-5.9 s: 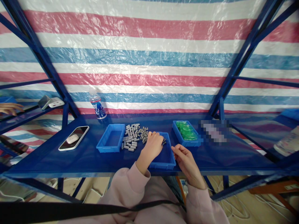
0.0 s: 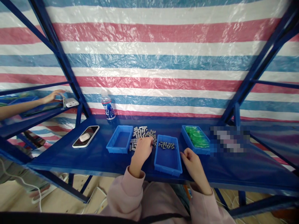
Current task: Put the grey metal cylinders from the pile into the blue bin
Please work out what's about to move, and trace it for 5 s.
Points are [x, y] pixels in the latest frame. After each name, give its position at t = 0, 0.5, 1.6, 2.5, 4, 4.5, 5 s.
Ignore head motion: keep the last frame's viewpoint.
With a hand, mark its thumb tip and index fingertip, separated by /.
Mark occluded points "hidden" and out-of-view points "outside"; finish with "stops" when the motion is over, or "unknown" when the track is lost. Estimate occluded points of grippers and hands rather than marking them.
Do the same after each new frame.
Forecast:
grey metal cylinder: [153, 142] [152, 141] hidden [162, 150] hidden hidden hidden
left hand: [150, 145]/[153, 145] [150, 142]/[154, 142] [164, 151]/[168, 152] [148, 142]/[152, 140] [162, 145]/[164, 146] [153, 141]/[156, 139] [153, 146]/[157, 145]
right hand: [180, 151]/[187, 158] [181, 155]/[190, 161] [180, 152]/[191, 159] [180, 154]/[186, 159] [182, 154]/[181, 155] [182, 155]/[180, 156] [181, 155]/[180, 158]

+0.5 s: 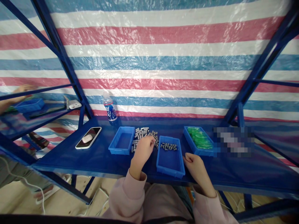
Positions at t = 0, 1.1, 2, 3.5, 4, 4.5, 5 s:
grey metal cylinder: [154, 142] hidden [165, 151] hidden hidden hidden hidden
left hand: [152, 143]/[156, 143] [166, 152]/[170, 153] [150, 143]/[154, 141] [164, 146]/[166, 147] [155, 142]/[158, 140] [155, 147]/[159, 146] [157, 142]/[158, 143]
right hand: [183, 156]/[193, 162] [183, 153]/[194, 161] [183, 155]/[189, 160] [184, 156]/[184, 157] [184, 156]/[183, 157] [184, 156]/[182, 159] [184, 157]/[182, 161]

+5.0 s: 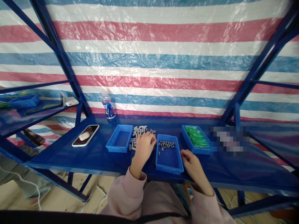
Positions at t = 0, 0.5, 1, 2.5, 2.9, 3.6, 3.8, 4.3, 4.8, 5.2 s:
left hand: [155, 140]/[156, 141] [160, 141]/[161, 140] [152, 143]/[155, 143] [151, 143]/[154, 142] [151, 141]/[153, 142] [161, 144]/[162, 144] [160, 142]/[161, 140] [152, 144]/[154, 141] [151, 145]/[153, 144] [153, 147]/[152, 146]
right hand: [182, 155]/[180, 159] [181, 154]/[179, 158] [181, 154]/[178, 157] [182, 151]/[178, 152] [181, 151]/[178, 150] [180, 151]/[179, 150] [179, 151]/[179, 151] stops

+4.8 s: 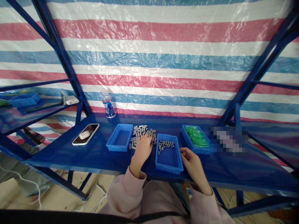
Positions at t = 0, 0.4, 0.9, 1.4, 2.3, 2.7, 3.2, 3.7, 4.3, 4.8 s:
grey metal cylinder: hidden hidden hidden hidden [148, 141] [149, 141] [161, 146] [164, 153] hidden hidden
left hand: [151, 144]/[153, 143] [153, 147]/[152, 146] [160, 142]/[158, 143] [159, 141]/[159, 138] [149, 144]/[149, 141] [151, 142]/[151, 141] [165, 148]/[165, 145] [151, 141]/[155, 137] [153, 142]/[155, 143] [153, 139]/[154, 140]

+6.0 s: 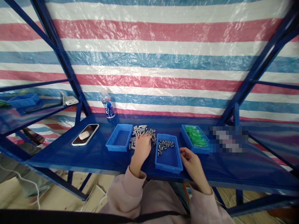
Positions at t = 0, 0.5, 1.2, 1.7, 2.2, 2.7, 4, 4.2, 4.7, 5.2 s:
grey metal cylinder: hidden [150, 139] [153, 139] [157, 140] hidden hidden hidden hidden hidden hidden
left hand: [149, 141]/[153, 139] [149, 141]/[151, 139] [158, 137]/[158, 138] [161, 139]/[161, 139] [148, 142]/[153, 141] [148, 142]/[153, 142] [151, 137]/[153, 134] [146, 141]/[148, 139] [148, 143]/[148, 141] [151, 138]/[151, 137]

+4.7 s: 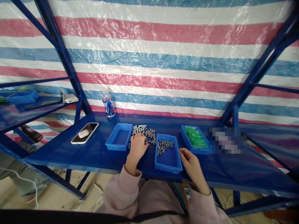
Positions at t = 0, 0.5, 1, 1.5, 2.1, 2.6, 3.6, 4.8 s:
bunch of grey metal cylinders: [147, 142] [147, 138] [164, 150] [162, 154] stops
bunch of grey metal cylinders: hidden hidden hidden hidden hidden [152, 143] [152, 144] [160, 144]
left hand: [148, 143]/[147, 141] [150, 138]/[151, 137] [170, 153]/[171, 151] [159, 141]/[160, 138] [147, 144]/[149, 143] [153, 145]/[155, 142] [151, 146]/[155, 146] [162, 145]/[166, 142]

